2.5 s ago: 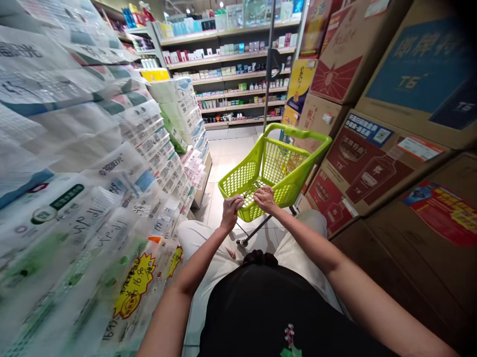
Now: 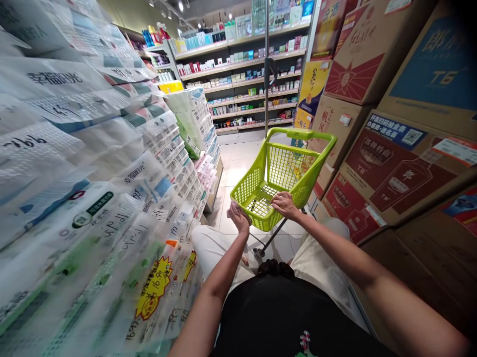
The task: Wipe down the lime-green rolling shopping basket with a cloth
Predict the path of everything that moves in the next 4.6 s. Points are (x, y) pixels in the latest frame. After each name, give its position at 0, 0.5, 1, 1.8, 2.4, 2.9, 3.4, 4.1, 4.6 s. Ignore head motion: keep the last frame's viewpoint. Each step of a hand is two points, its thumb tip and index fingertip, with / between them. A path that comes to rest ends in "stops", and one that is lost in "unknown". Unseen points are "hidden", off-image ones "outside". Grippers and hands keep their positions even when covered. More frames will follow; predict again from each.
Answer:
lime-green rolling shopping basket: (277, 180) (278, 181) (277, 179) (274, 182) (264, 181) (257, 179) stops
pale pink cloth: (236, 210) hidden hidden (244, 207) (240, 198) (244, 191) (242, 186) (257, 217) (261, 220)
right hand: (272, 204)/(270, 208) (273, 204)/(272, 208) (272, 203)/(271, 208) (278, 202)/(276, 206) (277, 209)/(280, 215) (283, 202)/(282, 207) (293, 200)/(290, 203) (292, 201)/(288, 207) (294, 203)/(290, 209)

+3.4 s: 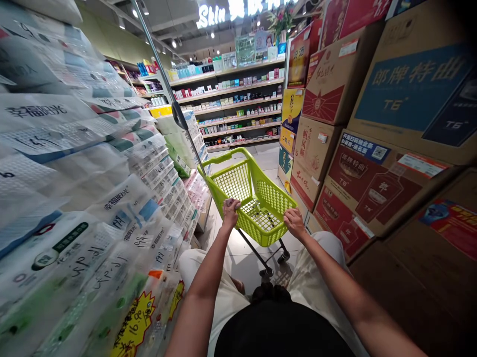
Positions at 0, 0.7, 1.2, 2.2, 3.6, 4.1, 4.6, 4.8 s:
pale pink cloth: (233, 204) (251, 237) (255, 240) (262, 241) (244, 211) (239, 214) (228, 213) (241, 211)
left hand: (238, 211)/(244, 205) (258, 238)/(256, 229) (263, 240)/(261, 236) (267, 245)/(270, 244) (247, 212)/(244, 211) (241, 213)/(239, 211) (233, 211)/(231, 208) (246, 215)/(246, 209)
right hand: (285, 217)/(282, 220) (284, 218)/(281, 224) (287, 220)/(283, 226) (285, 220)/(283, 227) (279, 223)/(278, 232) (284, 221)/(285, 231) stops

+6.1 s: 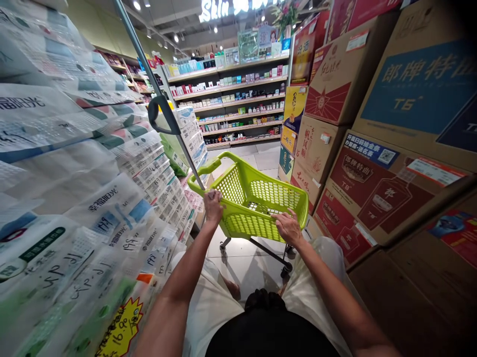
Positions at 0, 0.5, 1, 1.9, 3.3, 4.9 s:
pale pink cloth: (213, 195) (245, 209) (285, 220) hidden (279, 225) (227, 232)
left hand: (219, 206)/(224, 195) (245, 219)/(253, 208) (283, 234)/(294, 220) unknown
right hand: (277, 219)/(269, 217) (293, 218)/(285, 217) (308, 219)/(296, 213) (301, 220)/(294, 225) (314, 217)/(301, 222) (268, 212)/(270, 214)

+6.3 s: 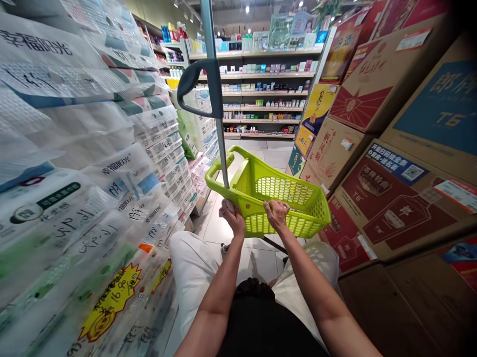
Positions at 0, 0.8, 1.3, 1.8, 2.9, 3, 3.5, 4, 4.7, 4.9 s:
lime-green rolling shopping basket: (268, 196) (271, 200) (272, 199) (273, 201) (277, 198) (277, 197) (273, 195) (277, 199) stops
pale pink cloth: (227, 207) (237, 201) (218, 191) (209, 194) (220, 202) (229, 205) (239, 219) (233, 211) (222, 196) (231, 196)
left hand: (234, 210)/(225, 202) (244, 205)/(244, 194) (225, 200)/(223, 187) (219, 196)/(215, 184) (231, 203)/(229, 195) (232, 204)/(231, 196) (247, 221)/(244, 218) unknown
right hand: (266, 202)/(267, 209) (269, 207)/(269, 211) (271, 208)/(271, 212) (271, 208)/(272, 212) (272, 199)/(269, 207) (271, 199)/(269, 208) (266, 201)/(267, 209) (269, 201)/(271, 209) (276, 202)/(277, 210) (278, 205)/(273, 201)

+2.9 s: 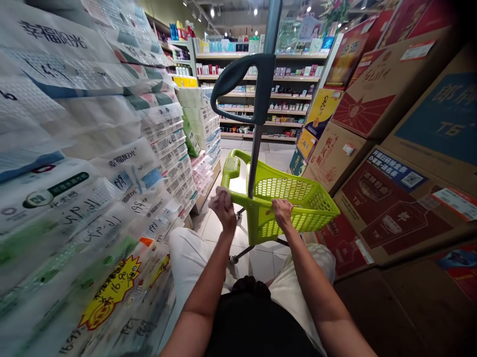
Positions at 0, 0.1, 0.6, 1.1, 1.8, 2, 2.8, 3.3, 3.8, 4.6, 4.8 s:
lime-green rolling shopping basket: (277, 198) (278, 198) (274, 196) (278, 200) (280, 200) (281, 200) (282, 197) (278, 196) (274, 197) (268, 200) (264, 198)
pale pink cloth: (221, 199) (230, 204) (239, 217) (234, 209) (225, 193) (233, 194) (252, 194) (245, 191) (233, 183) (242, 187) (243, 186)
left hand: (232, 201)/(231, 193) (234, 202)/(233, 194) (247, 220)/(244, 217) unknown
right hand: (272, 199)/(269, 207) (272, 199)/(270, 208) (267, 201)/(267, 209) (270, 201)/(271, 209) (277, 203)/(277, 211) (279, 205)/(274, 201) (283, 200)/(271, 203) (287, 201)/(277, 207) unknown

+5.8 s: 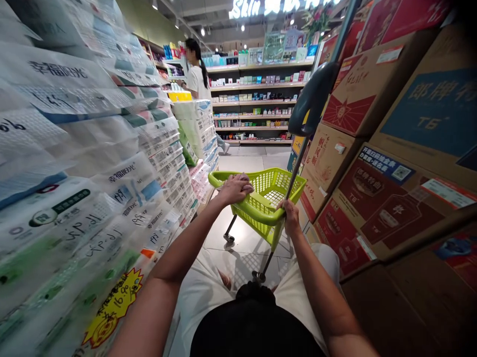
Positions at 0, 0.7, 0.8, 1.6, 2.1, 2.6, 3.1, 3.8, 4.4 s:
pale pink cloth: (242, 181) (230, 176) (230, 176) (223, 197) (225, 211) (223, 211) (213, 197) (228, 188) (229, 189)
left hand: (248, 187)/(249, 187) (242, 181)/(243, 183) (239, 180)/(240, 182) (229, 199)/(227, 195) (229, 210)/(223, 206) (231, 212)/(225, 206) (222, 197)/(219, 193) (239, 189)/(236, 192) (240, 189)/(234, 194)

